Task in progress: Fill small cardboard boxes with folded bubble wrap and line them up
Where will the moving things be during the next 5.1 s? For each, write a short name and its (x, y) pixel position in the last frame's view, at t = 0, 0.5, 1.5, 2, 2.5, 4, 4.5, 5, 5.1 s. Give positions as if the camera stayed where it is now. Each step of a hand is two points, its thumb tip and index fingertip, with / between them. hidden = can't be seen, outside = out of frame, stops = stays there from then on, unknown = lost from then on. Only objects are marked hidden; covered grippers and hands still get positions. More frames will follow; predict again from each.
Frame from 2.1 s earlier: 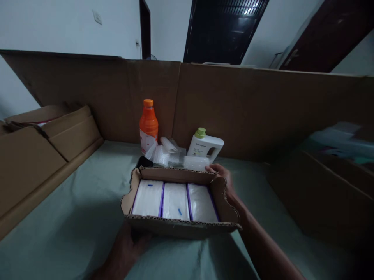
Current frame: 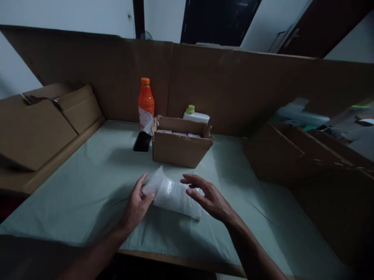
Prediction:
bubble wrap strip: (172, 195) (170, 194) (171, 197) (170, 195) (166, 204) (174, 246) (177, 243) stops
left hand: (154, 191)/(150, 177) (137, 193)/(136, 187) (135, 192)/(133, 190) (135, 193)/(132, 189) (136, 180)/(139, 176) (154, 206)/(161, 194) (158, 208)/(166, 196) stops
right hand: (183, 192)/(178, 179) (211, 205)/(207, 198) (213, 203)/(215, 193) (207, 198)/(210, 185) (201, 212)/(204, 216) outside/(206, 252) outside/(212, 257) outside/(200, 259) outside/(202, 259)

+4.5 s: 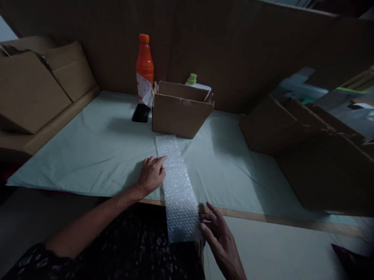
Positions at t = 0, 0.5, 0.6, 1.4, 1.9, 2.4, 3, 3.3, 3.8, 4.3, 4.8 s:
bubble wrap strip: (178, 189) (177, 189) (178, 190) (176, 191) (179, 199) (183, 192) (177, 169) (174, 166) (175, 165) (175, 157) (169, 171)
left hand: (160, 168)/(168, 158) (162, 168)/(168, 160) (162, 168)/(168, 160) (162, 168)/(168, 162) (163, 171)/(170, 165) (162, 184)/(172, 174) (163, 178)/(165, 160) (167, 180)/(167, 161) (165, 174)/(167, 162) (161, 168)/(156, 157) (167, 177)/(169, 168)
right hand: (203, 221)/(206, 202) (193, 225)/(195, 205) (195, 224)/(197, 205) (195, 235)/(193, 207) (200, 238)/(194, 215) (221, 208)/(200, 196) (198, 187)/(198, 169) (190, 189)/(179, 182) (188, 173)/(188, 164) (185, 170)/(178, 162) (178, 176)/(174, 176)

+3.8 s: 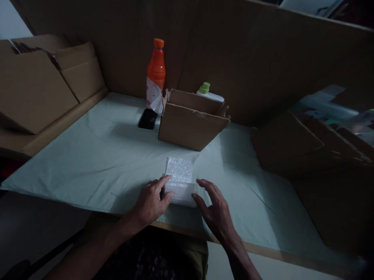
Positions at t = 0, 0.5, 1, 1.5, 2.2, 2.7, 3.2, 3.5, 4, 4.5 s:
bubble wrap strip: (180, 183) (181, 173) (174, 191) (179, 198) (185, 204) (184, 180) (183, 159) (183, 147) (166, 166) (171, 172)
left hand: (169, 192)/(171, 177) (165, 186)/(160, 171) (172, 201)/(174, 188) (178, 205)/(183, 193) (173, 211)/(184, 203) (173, 117)/(181, 110) (172, 128)/(178, 113) (172, 149)/(167, 138) (160, 158)/(161, 156) (163, 166)/(163, 162)
right hand: (195, 195)/(195, 184) (190, 190)/(184, 179) (184, 199)/(178, 196) (182, 206)/(181, 187) (191, 209)/(189, 189) unknown

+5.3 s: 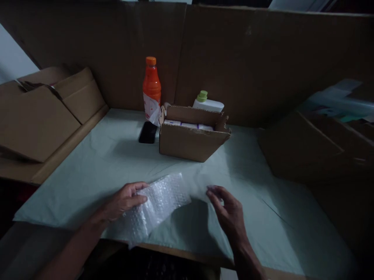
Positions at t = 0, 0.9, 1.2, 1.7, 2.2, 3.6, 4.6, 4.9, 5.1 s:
bubble wrap strip: (158, 204) (163, 192) (168, 189) (182, 189) (193, 191) (187, 197) (191, 116) (191, 120) (192, 122)
bubble wrap strip: hidden (191, 187) (166, 196) stops
left hand: (150, 198)/(153, 192) (137, 194)/(138, 182) (141, 198)/(146, 185) (146, 197)/(151, 184) (162, 193)/(167, 179) (158, 196)/(164, 196) (163, 118)/(167, 122) (167, 120)/(168, 126) (167, 123)/(168, 128)
right hand: (207, 190)/(205, 189) (159, 209)/(157, 198) (146, 210)/(149, 192) (213, 196)/(211, 193) (221, 197)/(217, 195) (214, 202)/(216, 185) (216, 127)/(210, 129) (216, 130)/(212, 134) (217, 129)/(212, 133)

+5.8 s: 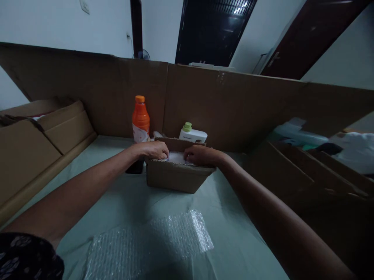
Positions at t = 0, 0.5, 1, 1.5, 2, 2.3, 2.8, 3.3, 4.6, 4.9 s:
small cardboard box of white and purple packs: (177, 170) (177, 170) (164, 175) outside outside (303, 236) stops
bubble wrap strip: (176, 159) (181, 165) (181, 165) (181, 165) (181, 165) (181, 165) hidden hidden hidden hidden
bubble wrap strip: (149, 245) (149, 245) (149, 245) (149, 245) (149, 245) (149, 245) (160, 251) (148, 243) (122, 233) (136, 229)
left hand: (164, 156)/(167, 160) (144, 168)/(142, 157) (148, 178)/(143, 166) (295, 258)/(278, 213) outside/(293, 236) outside/(316, 279) (166, 264)/(175, 252) (98, 245)/(103, 230) (100, 229)/(110, 214) (113, 236)/(127, 221)
right hand: (190, 158)/(184, 162) (211, 180)/(212, 168) (188, 190)/(196, 166) outside outside outside unknown

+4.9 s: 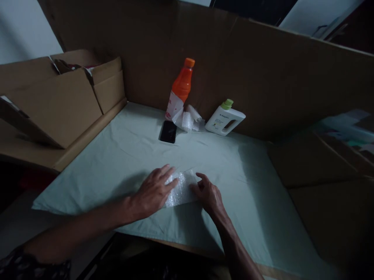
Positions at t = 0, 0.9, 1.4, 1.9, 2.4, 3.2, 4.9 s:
bubble wrap strip: (180, 187) (181, 184) (207, 134) stops
small cardboard box with white product carton: (53, 105) (53, 105) (53, 105) (61, 109) (95, 126) (178, 181) (217, 180)
left hand: (165, 189)/(175, 180) (176, 174)/(180, 168) (182, 146)/(184, 136) (68, 87)/(56, 66) (81, 124)/(75, 135) (137, 200)/(135, 166) (180, 195)/(184, 168)
right hand: (192, 184)/(195, 174) (207, 171)/(207, 174) (220, 133)/(221, 127) unknown

